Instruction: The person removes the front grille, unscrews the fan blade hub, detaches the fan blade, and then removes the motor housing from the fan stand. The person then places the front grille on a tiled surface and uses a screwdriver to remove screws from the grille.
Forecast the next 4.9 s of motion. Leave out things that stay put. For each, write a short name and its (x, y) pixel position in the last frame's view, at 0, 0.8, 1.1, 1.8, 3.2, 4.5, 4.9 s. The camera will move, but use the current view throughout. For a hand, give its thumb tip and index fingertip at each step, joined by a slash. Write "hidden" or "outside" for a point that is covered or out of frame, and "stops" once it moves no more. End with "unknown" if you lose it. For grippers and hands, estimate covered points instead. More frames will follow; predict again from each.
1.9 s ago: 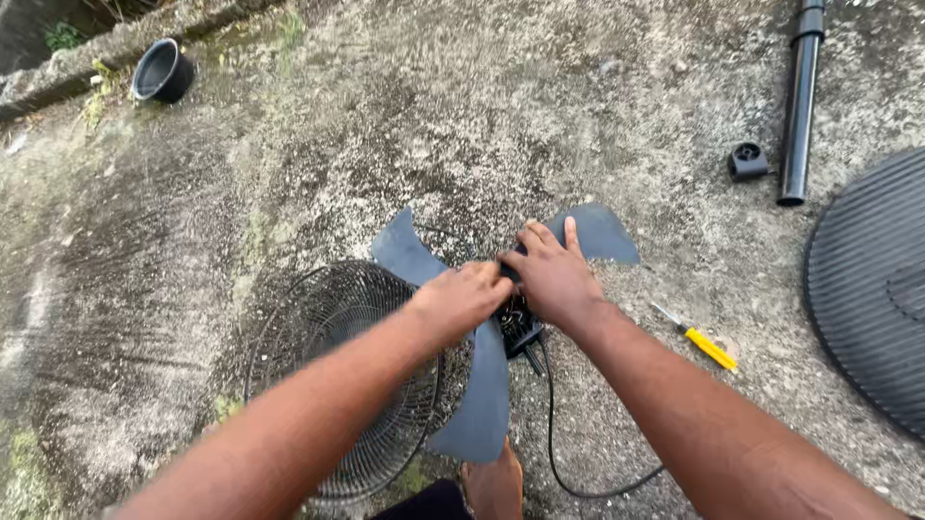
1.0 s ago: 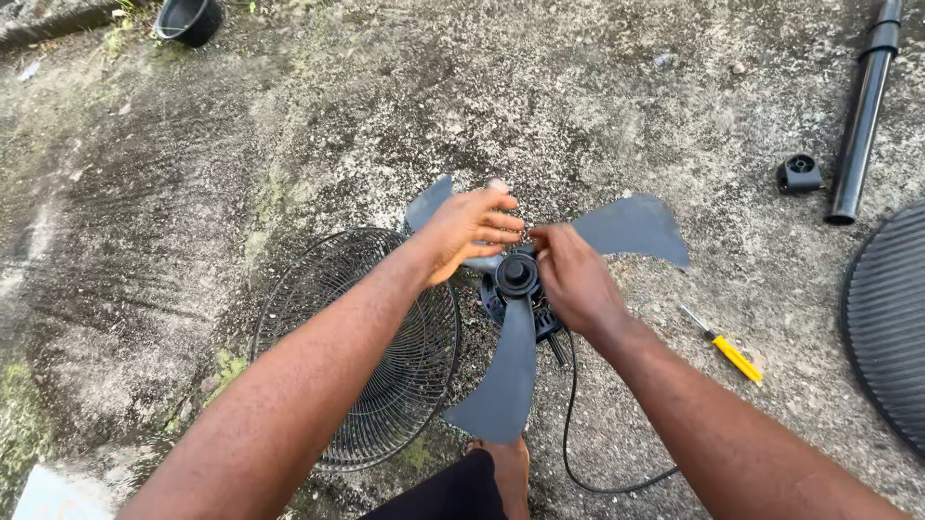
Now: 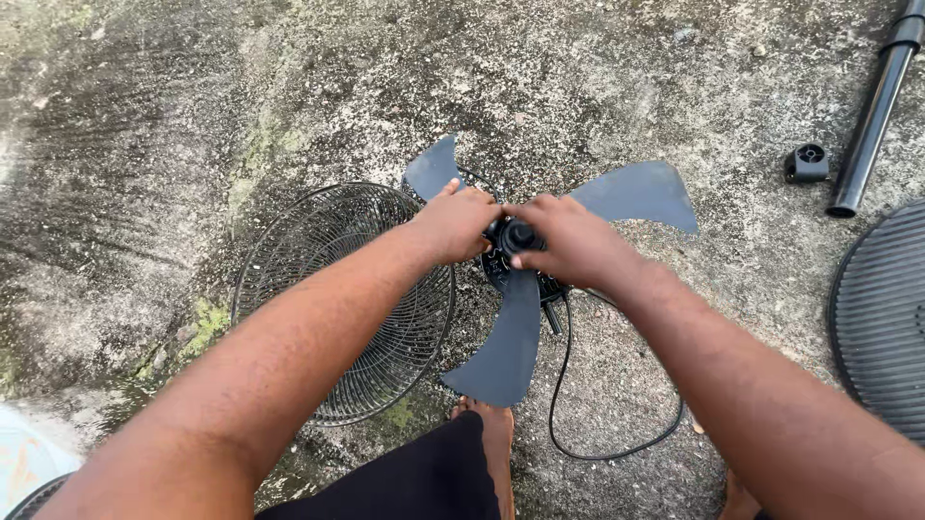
grey three-blade fan propeller: (520, 246) (531, 241) (526, 231) (791, 191) (834, 240) stops
black round hub cap nut: (519, 235) (634, 341) (638, 365) stops
wire fan grille with grey centre plate: (347, 300) (347, 300) (347, 300) (347, 300) (337, 308) (342, 278) (471, 244)
left hand: (481, 251)/(499, 215) (507, 272)/(537, 217) (504, 264)/(534, 208) (453, 177)/(473, 128) (389, 289)/(384, 262) (386, 396)/(378, 390) (473, 442)/(474, 435)
right hand: (516, 252)/(512, 201) (626, 351)/(637, 334) (604, 285)/(610, 293) (742, 204)/(752, 198) (574, 276)/(576, 283) (603, 208)/(594, 221) (655, 246)/(627, 194)

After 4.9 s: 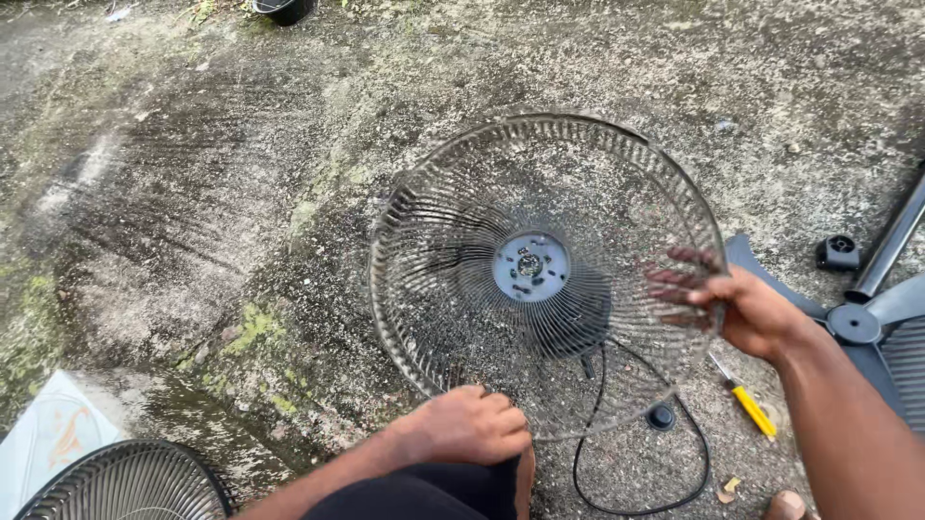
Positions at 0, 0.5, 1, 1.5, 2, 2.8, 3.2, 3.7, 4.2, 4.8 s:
wire fan grille with grey centre plate: (530, 266) (567, 271) (565, 289) (559, 293) (558, 289) (557, 287) (557, 291) (558, 293) (545, 256) (361, 278)
left hand: (506, 443)/(508, 437) (524, 449)/(527, 439) (503, 434)/(507, 424) (506, 427)/(497, 395) (532, 341)/(520, 254) (529, 336)/(524, 253) (532, 343)/(518, 261) (533, 315)/(503, 251) (407, 253)/(419, 266) (282, 362)/(289, 373)
right hand: (686, 291)/(662, 246) (738, 324)/(712, 278) (705, 342)/(694, 318) (701, 325)/(704, 332) (644, 317)/(632, 276) (623, 350)/(582, 312) (627, 348)/(585, 317) (627, 332)/(597, 295) (756, 193)/(724, 216) (698, 326)/(701, 333)

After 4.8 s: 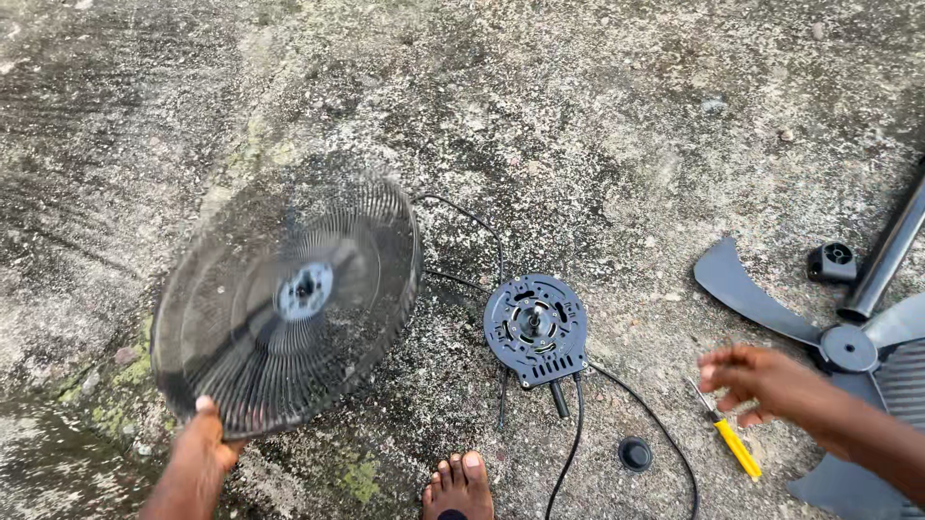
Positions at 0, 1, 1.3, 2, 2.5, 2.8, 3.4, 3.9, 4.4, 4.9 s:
wire fan grille with grey centre plate: (305, 290) (326, 314) (465, 280) (529, 327) (538, 330) (538, 328) (541, 335) stops
left hand: (206, 402)/(219, 412) (211, 400)/(214, 402) (310, 330)/(314, 329) (377, 320)/(380, 321) (392, 322)/(392, 328) (391, 317)/(390, 322) (373, 350)/(364, 348) (366, 360)/(359, 357) stops
right hand: (705, 367)/(705, 370) (746, 470)/(746, 435) (754, 455)/(747, 427) (768, 308)/(714, 324) (726, 332)/(724, 332) (732, 334)/(726, 332) (744, 379)/(742, 382) (746, 382)/(744, 382) (747, 377)/(742, 384) (739, 363)/(736, 377)

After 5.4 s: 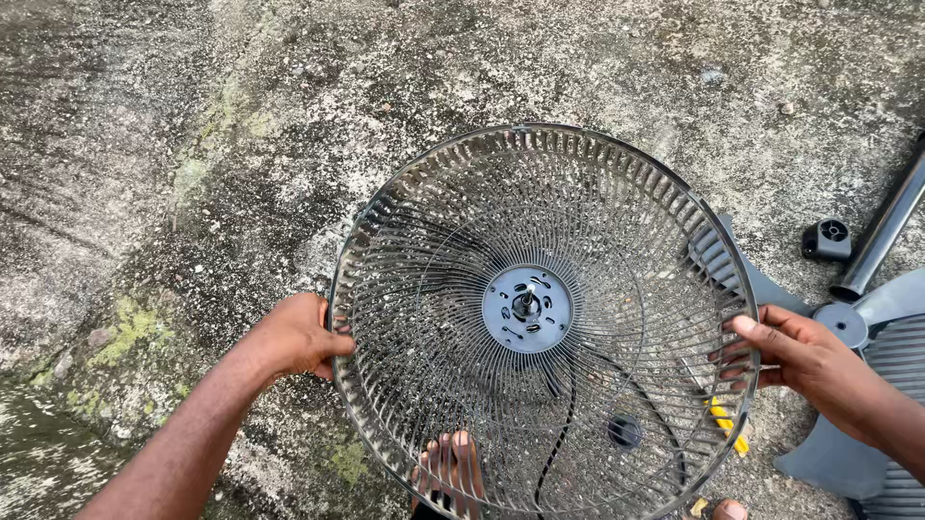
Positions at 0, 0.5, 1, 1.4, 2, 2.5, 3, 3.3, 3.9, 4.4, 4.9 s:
wire fan grille with grey centre plate: (528, 308) (536, 299) (536, 307) (537, 302) (534, 303) (540, 304) (516, 193) (528, 200) (550, 272) (540, 298) (545, 294)
left hand: (348, 348)/(341, 344) (363, 325)/(347, 314) (356, 321)/(346, 323) (358, 329)/(350, 326) (358, 352)/(347, 334) (364, 348)/(348, 334) (236, 175)/(249, 172) (273, 196)/(285, 199) (345, 277)/(355, 277) (363, 316)/(362, 313) (352, 313)/(352, 307)
right hand: (735, 320)/(732, 335) (753, 351)/(736, 369) (742, 334)/(748, 326) (752, 315)/(750, 307) (764, 299)/(759, 291) (780, 303)/(770, 292) (898, 250)/(882, 249) (877, 237)/(870, 232) (837, 301)/(833, 291) (778, 306)/(769, 303) (804, 302)/(795, 297)

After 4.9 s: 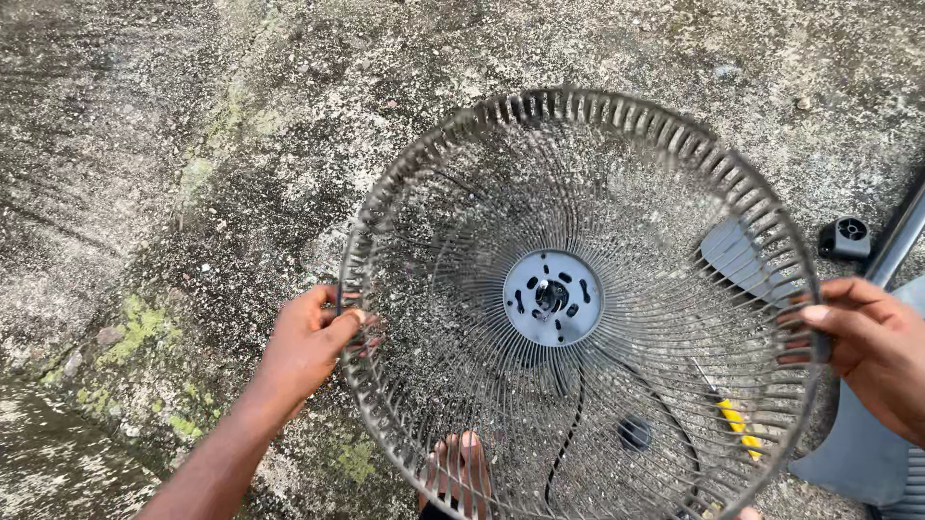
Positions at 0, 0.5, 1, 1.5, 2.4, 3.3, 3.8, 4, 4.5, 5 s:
left hand: (358, 315)/(358, 309) (354, 311)/(356, 303) (368, 330)/(370, 325) (367, 328)/(368, 325) (367, 347)/(342, 329) (531, 416)/(542, 343) stops
right hand: (816, 309)/(806, 304) (800, 285)/(787, 282) (787, 299)/(774, 302) (785, 298)/(770, 302) (785, 296)/(773, 296) (782, 296)/(767, 297) (757, 320)/(763, 291) (754, 315)/(766, 289) (755, 317)/(769, 287) (768, 319)/(781, 289)

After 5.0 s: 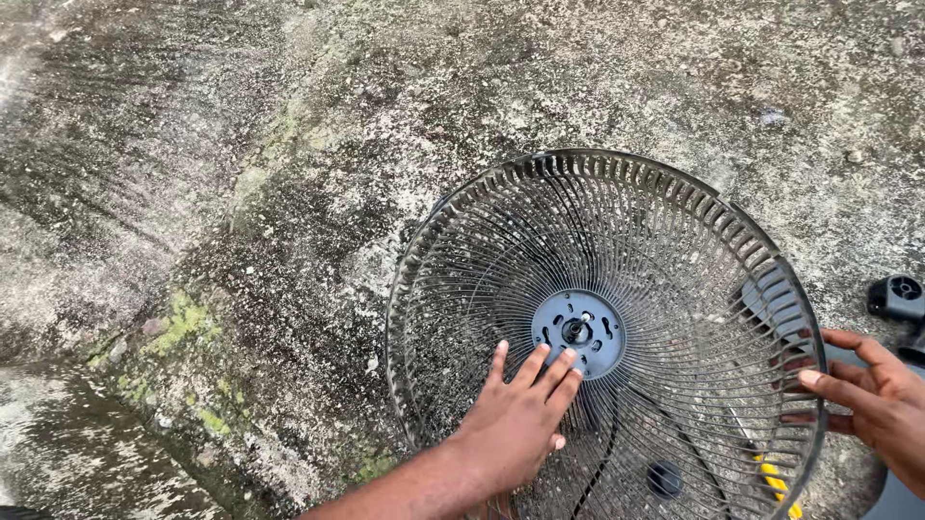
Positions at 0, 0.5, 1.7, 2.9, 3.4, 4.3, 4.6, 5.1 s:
wire fan grille with grey centre plate: (577, 334) (576, 333) (576, 333) (572, 329) (455, 404) stops
yellow-handled screwdriver: (772, 475) (772, 475) (772, 475) (743, 457) hidden hidden hidden hidden
left hand: (558, 444)/(572, 371) (559, 446)/(571, 372) (565, 447)/(573, 373) (540, 435)/(560, 367) outside outside outside outside
right hand: (809, 371)/(823, 341) (809, 369)/(822, 343) (800, 347)/(806, 331) (750, 481)/(758, 461) (676, 458)/(685, 436) (480, 495)/(492, 473) (491, 499)/(503, 480) (476, 504)/(490, 488)

